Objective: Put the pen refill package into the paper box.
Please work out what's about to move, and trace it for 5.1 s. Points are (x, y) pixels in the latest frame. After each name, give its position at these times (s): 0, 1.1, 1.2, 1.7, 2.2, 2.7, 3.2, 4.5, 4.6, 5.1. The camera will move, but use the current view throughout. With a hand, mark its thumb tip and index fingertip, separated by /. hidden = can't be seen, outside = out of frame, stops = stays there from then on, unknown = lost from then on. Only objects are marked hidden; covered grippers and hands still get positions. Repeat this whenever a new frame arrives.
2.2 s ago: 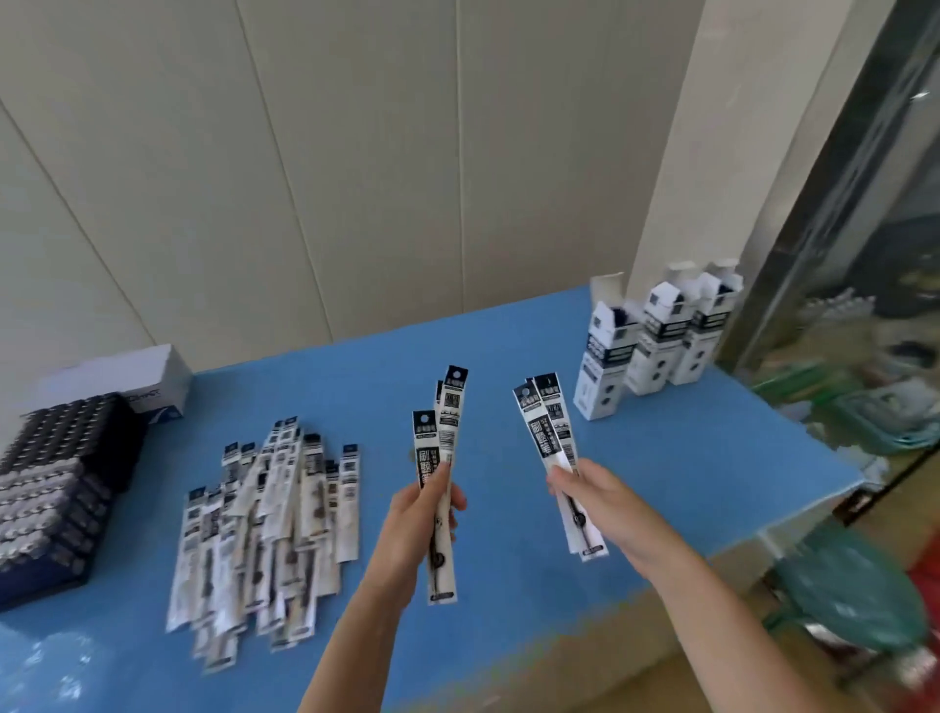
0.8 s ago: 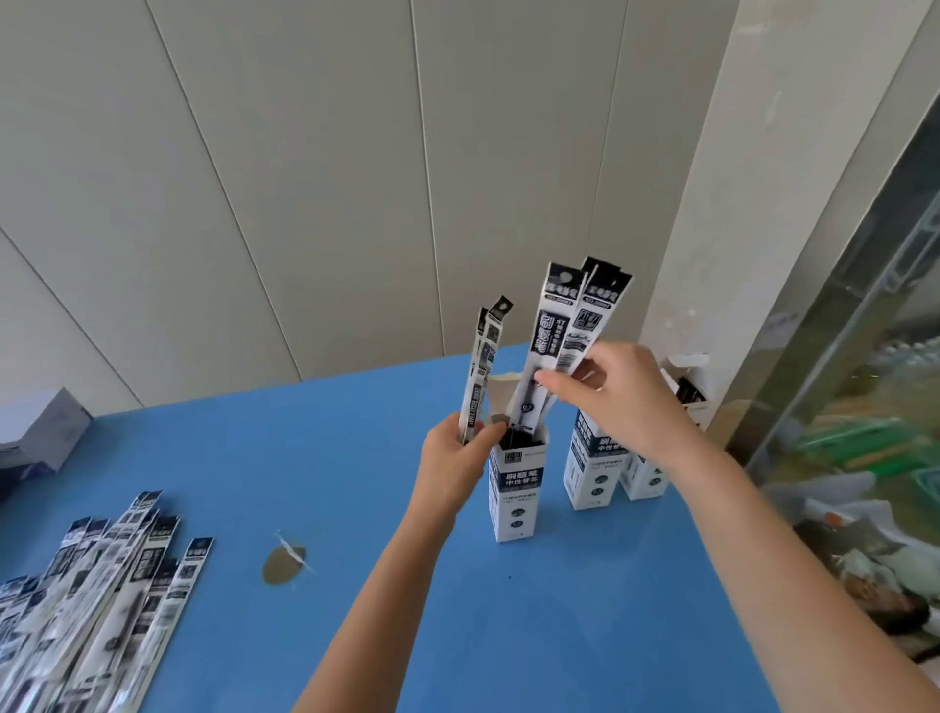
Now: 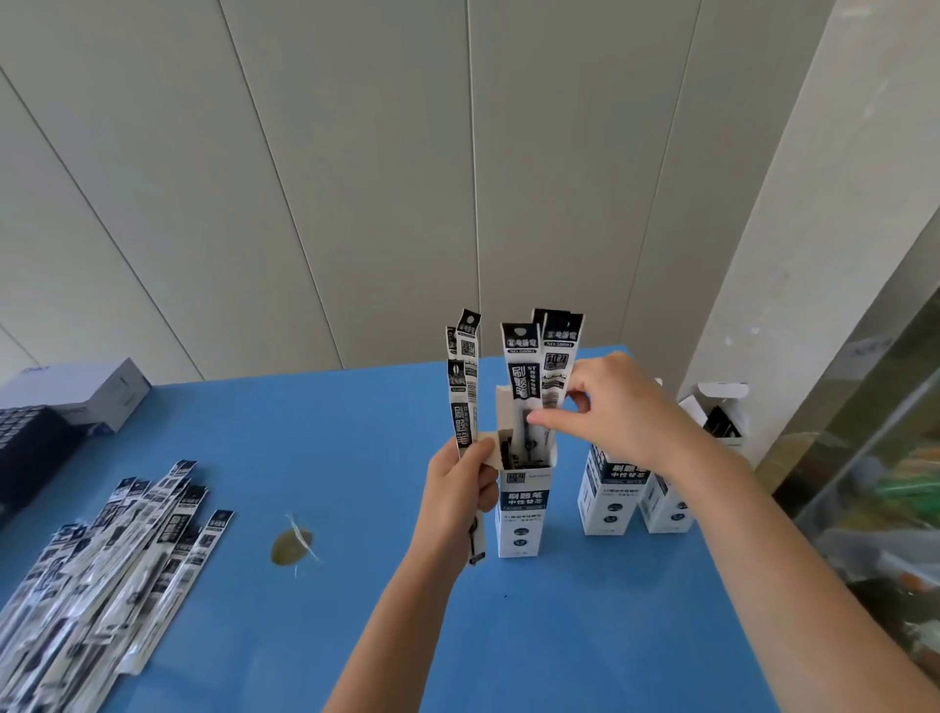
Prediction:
bunch of pen refill packages: (536, 390) (535, 387) (537, 391) (525, 416) (523, 424) (519, 449) (519, 449) hidden hidden hidden
bunch of pen refill packages: (467, 434) (463, 433) (461, 432) (467, 431) (462, 431) (465, 434) (461, 433) (486, 355) (491, 367) (520, 410)
left hand: (488, 444)/(475, 461) (489, 442)/(479, 463) (486, 442)/(477, 462) (490, 439)/(488, 459) (487, 440)/(482, 463) (491, 443)/(484, 464) (484, 442)/(474, 468) (525, 405)/(527, 414) (529, 417)/(525, 423) (532, 418)/(535, 421)
right hand: (522, 411)/(592, 416) (515, 419)/(583, 416) (517, 424)/(582, 423) (505, 442)/(541, 444) (494, 429)/(512, 425) (509, 444)/(504, 439) (514, 429)/(504, 419) (510, 508)/(516, 464) stops

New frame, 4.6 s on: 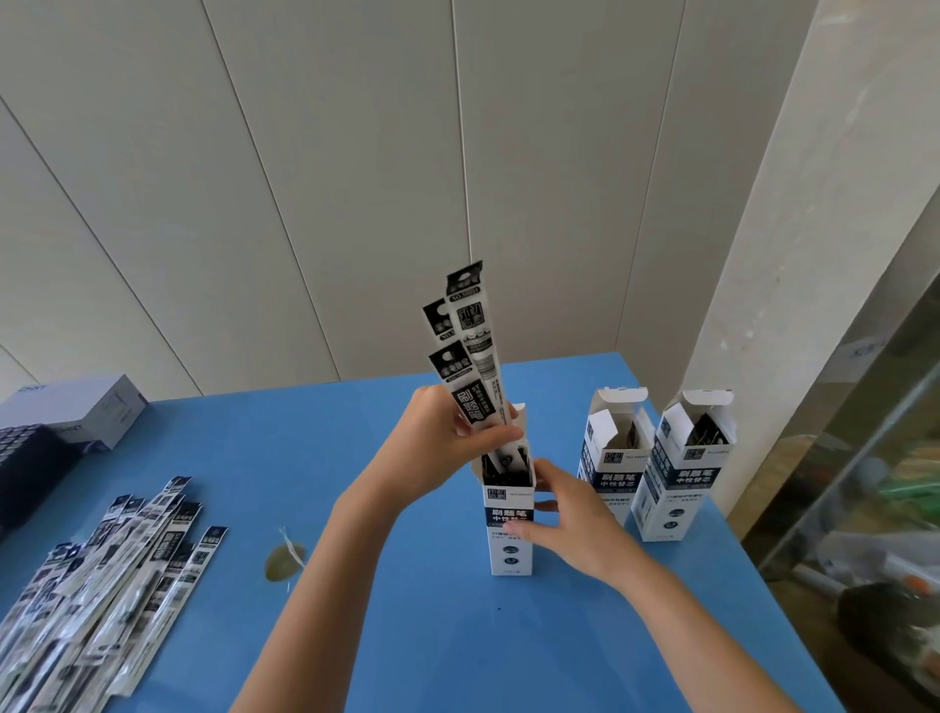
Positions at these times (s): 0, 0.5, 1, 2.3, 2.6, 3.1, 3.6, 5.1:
bunch of pen refill packages: (476, 379) (506, 422) (510, 439) (513, 459) (507, 465) hidden hidden hidden
white and black paper box: (510, 517) (510, 516) (511, 518) (513, 514) (510, 516) (512, 517) (512, 518) (478, 478)
left hand: (514, 428)/(510, 435) (518, 429)/(521, 432) (528, 463)/(520, 454) (504, 439)/(510, 435) (475, 455)/(505, 444) (493, 456)/(504, 429) (493, 462)/(521, 442) (395, 570)/(407, 549)
right hand: (498, 520)/(504, 475) (500, 520)/(505, 473) (502, 516)/(506, 473) (507, 515)/(509, 464) (516, 487)/(498, 438) (513, 452)/(496, 426) (515, 460)/(496, 427) (483, 509)/(483, 466)

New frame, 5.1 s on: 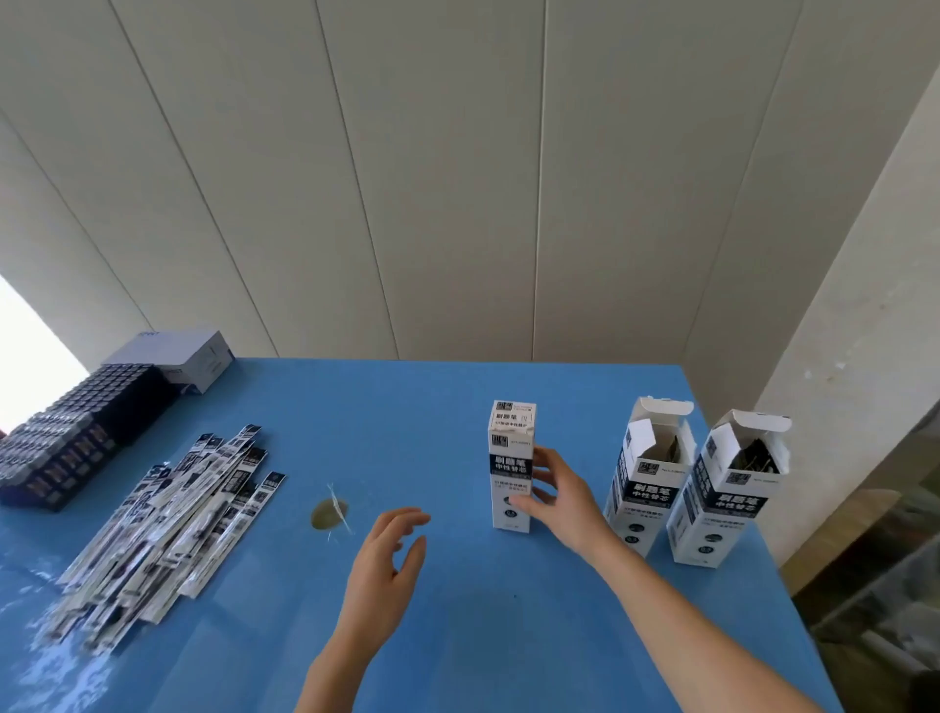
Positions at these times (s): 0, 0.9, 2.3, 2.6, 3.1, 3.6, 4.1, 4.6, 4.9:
white and black paper box: (511, 468) (494, 438) stops
bunch of pen refill packages: hidden hidden (221, 511) (210, 507) (229, 490) (188, 466) (215, 465) (273, 483) (248, 517)
bunch of pen refill packages: hidden hidden (79, 524) (99, 521) (110, 520) (85, 493) (51, 495) (60, 497) (54, 483)
left hand: (422, 537)/(435, 521) (192, 651)/(215, 632) (62, 536)/(79, 525) (99, 523)/(103, 513) (106, 531)/(103, 521) (84, 503)/(50, 517) (64, 499)/(46, 509) (50, 514)/(42, 518) (54, 500)/(22, 511)
right hand: (512, 497)/(517, 457) (386, 594)/(391, 576) (200, 522)/(243, 505) (220, 510)/(200, 521) (214, 496)/(226, 513) (183, 486)/(170, 497) (201, 480)/(208, 495) (265, 509)/(259, 524) (207, 525)/(248, 539)

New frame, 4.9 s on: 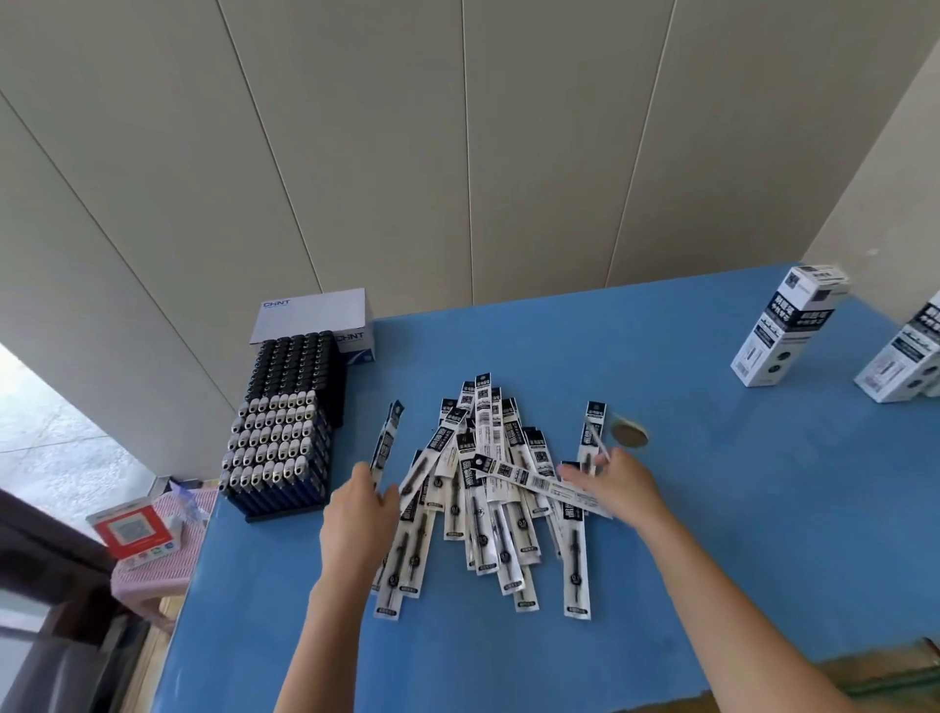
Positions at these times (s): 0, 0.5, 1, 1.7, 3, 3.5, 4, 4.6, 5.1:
white and black paper box: (903, 357) (903, 357) (903, 357) (903, 357) (903, 357) (903, 357) (903, 357) (888, 370) (877, 374)
bunch of pen refill packages: (599, 448) (586, 459) (579, 516) (922, 584) outside outside outside outside outside
bunch of pen refill packages: (380, 463) (419, 462) (401, 460) (727, 545) outside outside outside outside outside
left hand: (380, 483)/(371, 499) (417, 462)/(406, 477) (407, 473)/(410, 487) (745, 542)/(745, 569) outside outside outside outside outside
right hand: (561, 467)/(593, 472) (593, 481)/(598, 490) (575, 518)/(598, 522) (919, 530)/(875, 550) outside outside outside outside outside

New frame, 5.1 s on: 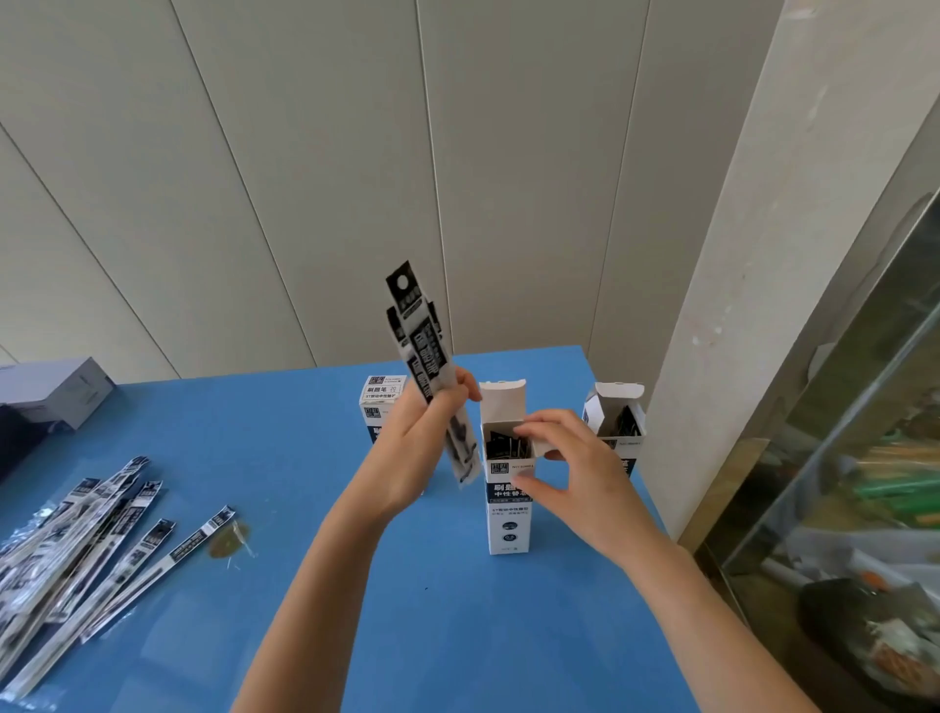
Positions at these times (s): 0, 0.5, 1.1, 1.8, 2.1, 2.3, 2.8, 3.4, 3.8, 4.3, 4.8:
bunch of pen refill packages: (432, 373) (463, 362) (465, 389) (480, 358) (484, 369) (492, 381) (501, 406) (503, 422) (506, 427) (507, 435) (505, 443)
left hand: (458, 387)/(480, 399) (494, 374)/(509, 371) (499, 396)/(509, 392) (499, 372)/(489, 386) (510, 386)/(494, 401) (517, 406)/(509, 412) (505, 401)/(508, 391) (513, 426)/(508, 399) (507, 419)/(503, 416) (511, 419)/(506, 390) (521, 435)/(525, 422)
right hand: (510, 471)/(507, 428) (507, 472)/(516, 417) (508, 472)/(523, 399) (505, 465)/(514, 403) (505, 465)/(514, 403) (503, 463)/(512, 401) (508, 464)/(518, 405) stops

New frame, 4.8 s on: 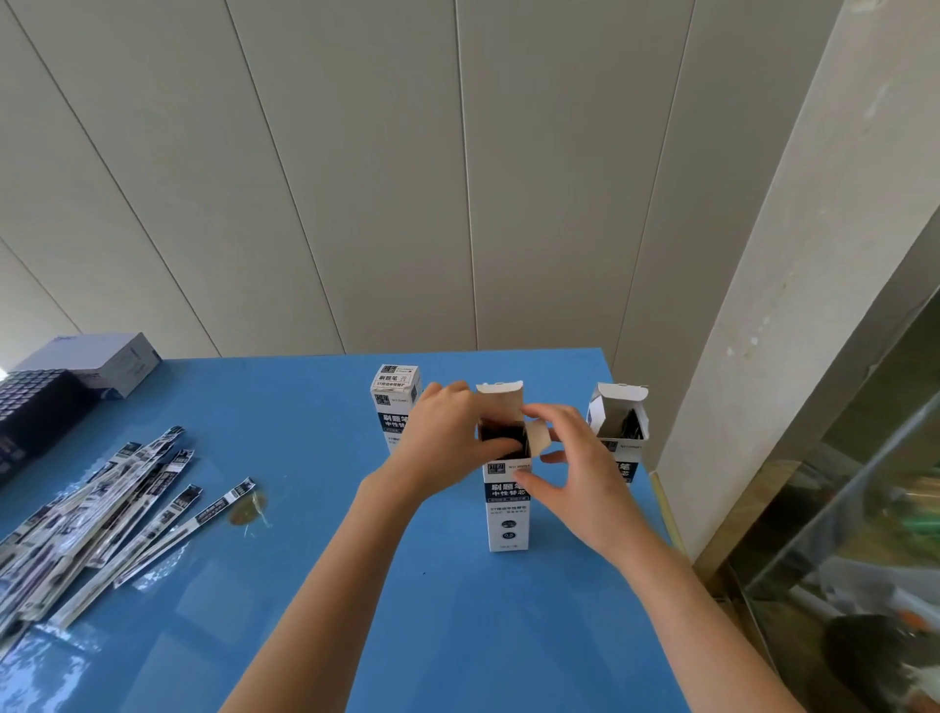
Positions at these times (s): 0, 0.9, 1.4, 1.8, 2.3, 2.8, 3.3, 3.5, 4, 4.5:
bunch of pen refill packages: (159, 544) (159, 544) (159, 544) (159, 544) (147, 550) (146, 552) (139, 585) (141, 576) (128, 562) (95, 586)
bunch of pen refill packages: hidden (140, 506) (140, 506) (140, 506) (140, 506) (140, 506) (121, 516) (122, 509) (140, 487) (76, 523)
left hand: (520, 431)/(525, 418) (213, 588)/(223, 564) outside outside outside (32, 557)/(70, 549) (122, 507)/(132, 488) (102, 511)/(124, 485) (105, 506)/(125, 484) (63, 517)/(74, 522)
right hand: (510, 466)/(516, 405) (298, 575)/(294, 543) (51, 673)/(75, 647) (141, 535)/(205, 511) (111, 549)/(183, 519) (134, 546)/(149, 553) (131, 566)/(130, 557) (130, 559)/(131, 552) (108, 547)/(111, 534) (90, 557)/(82, 550)

